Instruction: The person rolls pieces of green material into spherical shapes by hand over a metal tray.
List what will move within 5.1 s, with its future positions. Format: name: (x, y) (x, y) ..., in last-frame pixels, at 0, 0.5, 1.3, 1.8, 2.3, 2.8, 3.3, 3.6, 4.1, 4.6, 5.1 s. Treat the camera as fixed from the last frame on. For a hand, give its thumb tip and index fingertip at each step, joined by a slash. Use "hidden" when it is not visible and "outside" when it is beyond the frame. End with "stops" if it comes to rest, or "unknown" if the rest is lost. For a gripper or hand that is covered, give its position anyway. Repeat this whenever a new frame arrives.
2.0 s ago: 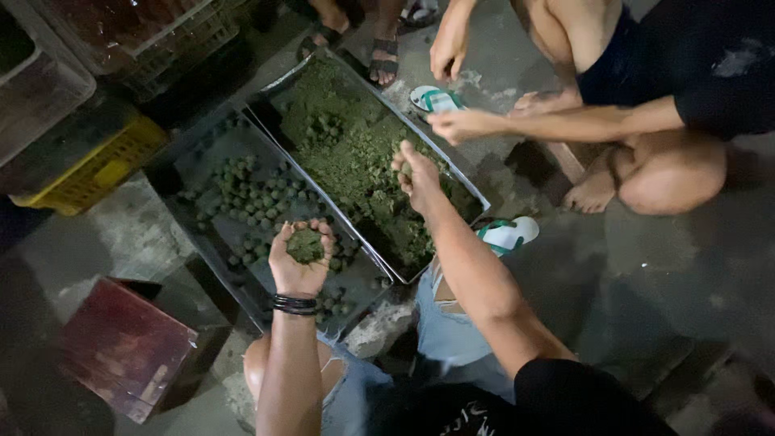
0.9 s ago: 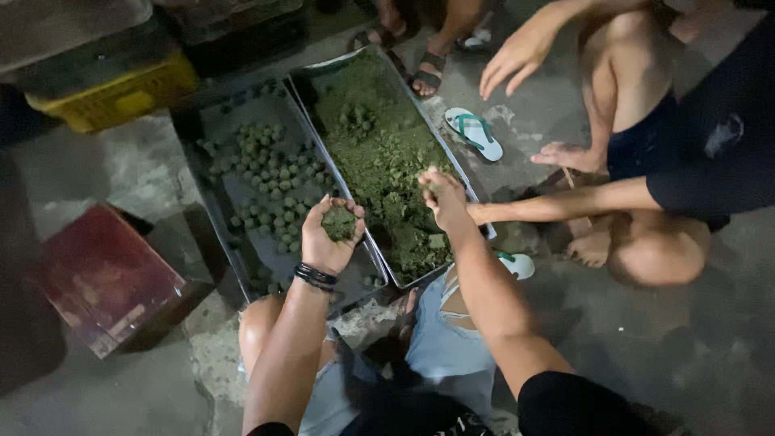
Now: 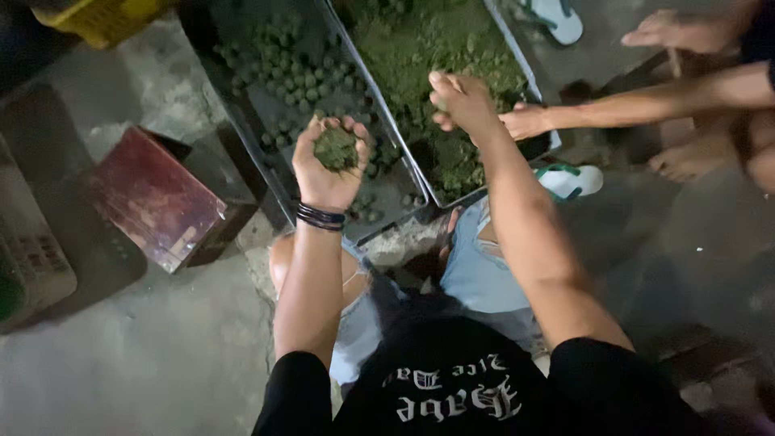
lump of green paste: (335, 148) (358, 143) (394, 137) (412, 135) (405, 139) (395, 144) (388, 144) (387, 141) (391, 142) (391, 139) (373, 134)
small piece of green paste: hidden hidden hidden hidden (450, 123) (465, 110) (479, 101) (488, 99) (474, 97) (472, 92) (453, 79)
left hand: (315, 123)/(329, 127) (335, 115)/(353, 122) (406, 107)/(418, 118) (406, 108)/(419, 118) (401, 105)/(406, 116) (389, 111)/(395, 129) (378, 107)/(387, 130) (378, 110)/(386, 128) (378, 107)/(389, 128) (376, 104)/(386, 124) (357, 101)/(368, 121)
right hand: (439, 74)/(444, 90) (427, 78)/(422, 75) (417, 150)/(413, 133) (427, 130)/(429, 120) (451, 95)/(451, 102) (478, 78)/(468, 93) (484, 74)/(483, 76) (502, 62)/(490, 81) (477, 69)/(477, 75) (484, 63)/(478, 69) (471, 49)/(458, 58)

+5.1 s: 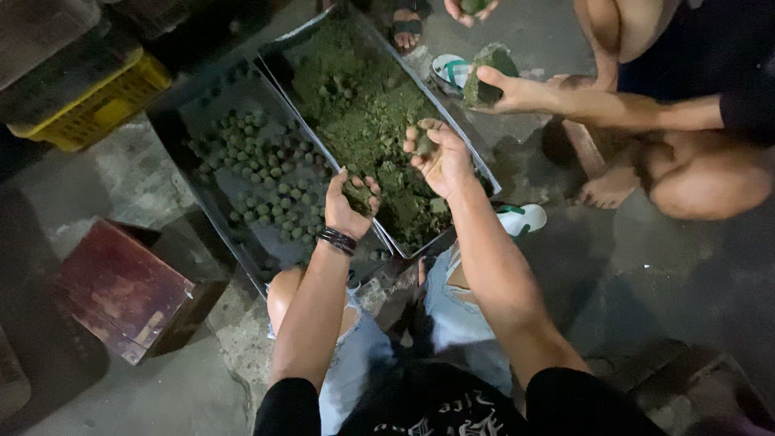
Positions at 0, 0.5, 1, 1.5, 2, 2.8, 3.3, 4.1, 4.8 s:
lump of green paste: (358, 196) (359, 195) (351, 190) (371, 183) (406, 167) hidden hidden hidden hidden
small piece of green paste: (424, 143) (421, 146) hidden hidden hidden (427, 160) (441, 157) hidden hidden
left hand: (342, 169)/(353, 185) (342, 168)/(355, 183) (332, 163)/(346, 178) (338, 156)/(366, 160) (387, 139)/(408, 137) (407, 142)/(408, 150) (403, 130)/(407, 157) (400, 142)/(408, 158) (399, 127)/(409, 160)
right hand: (435, 119)/(426, 127) (426, 120)/(420, 137) (384, 143)/(393, 154) (380, 184)/(374, 149) (415, 178)/(416, 154) (415, 165)/(417, 151) (435, 148)/(436, 144) (433, 151)/(435, 146) (451, 119)/(453, 149)

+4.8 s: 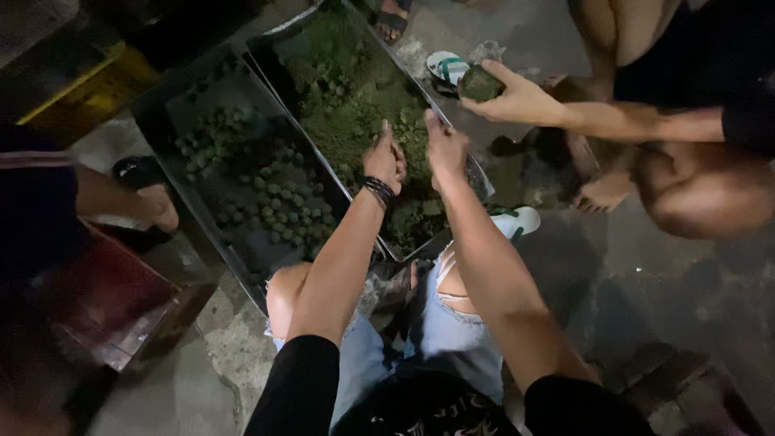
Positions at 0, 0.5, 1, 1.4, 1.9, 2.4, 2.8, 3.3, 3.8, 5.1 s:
lump of green paste: hidden (385, 150) hidden hidden hidden hidden hidden hidden hidden (395, 163)
left hand: (382, 119)/(392, 151) (379, 124)/(389, 127) (382, 134)/(389, 131) (401, 139)/(399, 142) (398, 121)/(392, 136) (399, 135)/(401, 132) (404, 136)/(405, 143) (394, 130)/(393, 148) (383, 127)/(388, 150) (392, 137)/(398, 144)
right hand: (431, 112)/(435, 142) (438, 110)/(435, 131) (422, 133)/(428, 134) (431, 137)/(433, 136) (422, 147)/(421, 139) (407, 156)/(410, 140) (409, 154)/(415, 144) (422, 141)/(429, 135) (437, 124)/(438, 148) (436, 132)/(428, 137)

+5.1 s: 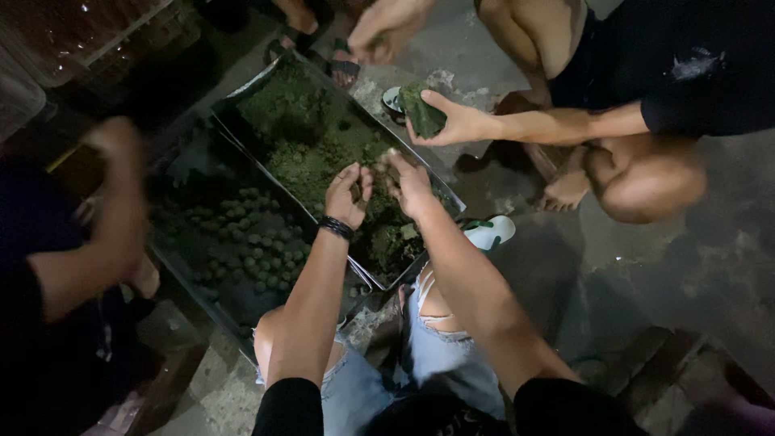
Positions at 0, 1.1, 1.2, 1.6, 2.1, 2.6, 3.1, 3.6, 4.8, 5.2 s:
lump of green paste: (358, 189) hidden hidden hidden hidden hidden hidden (357, 185) (341, 189) (343, 188)
left hand: (350, 164)/(357, 170) (327, 163)/(342, 186) (327, 163)/(341, 186) (330, 163)/(343, 188) (331, 161)/(346, 183) (334, 162)/(347, 184) (331, 162)/(344, 184) (340, 169)/(352, 174) (324, 161)/(339, 180) (326, 160)/(344, 182)
right hand: (392, 151)/(385, 158) (401, 143)/(403, 172) (402, 143)/(405, 174) (403, 145)/(407, 175) (403, 144)/(407, 177) (402, 145)/(408, 177) (401, 144)/(405, 177) (394, 155)/(389, 160) (402, 141)/(399, 166) (401, 140)/(397, 166)

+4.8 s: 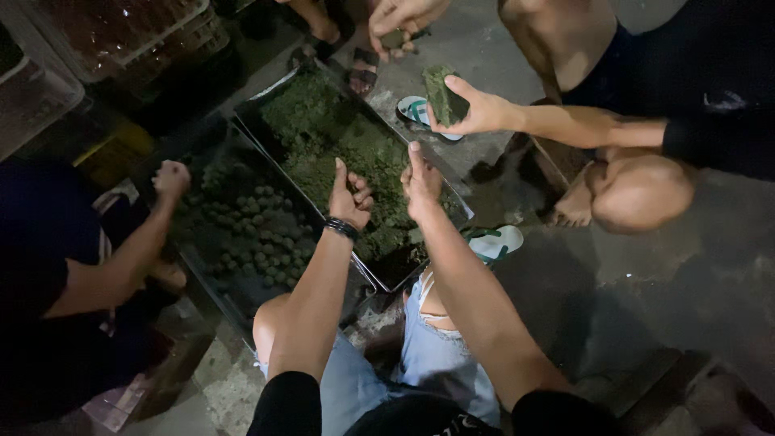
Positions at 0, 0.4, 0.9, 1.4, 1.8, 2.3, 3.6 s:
right hand: (416, 145)/(411, 170) (415, 144)/(409, 169) (415, 141)/(410, 166) (402, 144)/(396, 155) (407, 142)/(405, 172) (404, 142)/(402, 163) (404, 140)/(405, 161)

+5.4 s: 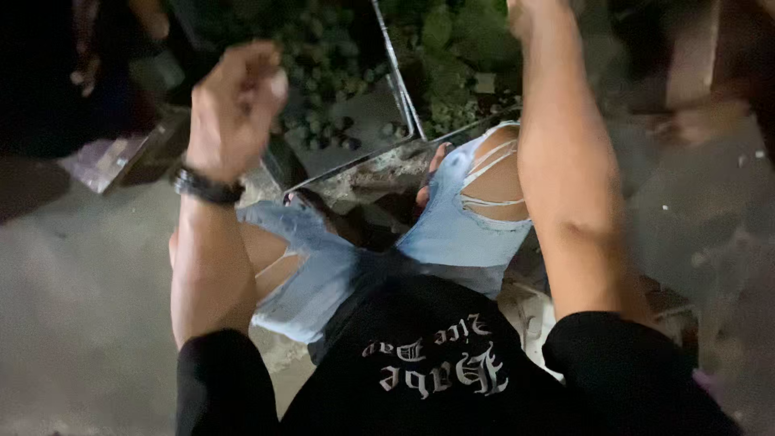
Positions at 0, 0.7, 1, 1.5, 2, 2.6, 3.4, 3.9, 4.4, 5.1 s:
large chunk of green paste: hidden hidden hidden hidden (485, 54) (429, 45) (425, 48) (423, 45) (421, 35) (419, 49)
left hand: (279, 77)/(268, 49) (328, 138)/(304, 86) (335, 143)/(316, 93) (369, 110)/(362, 66) (439, 40)/(423, 27) (427, 4)/(444, 21) (429, 12)/(436, 25) (429, 17)/(439, 17) (429, 18)/(434, 20) (429, 36)/(439, 26)

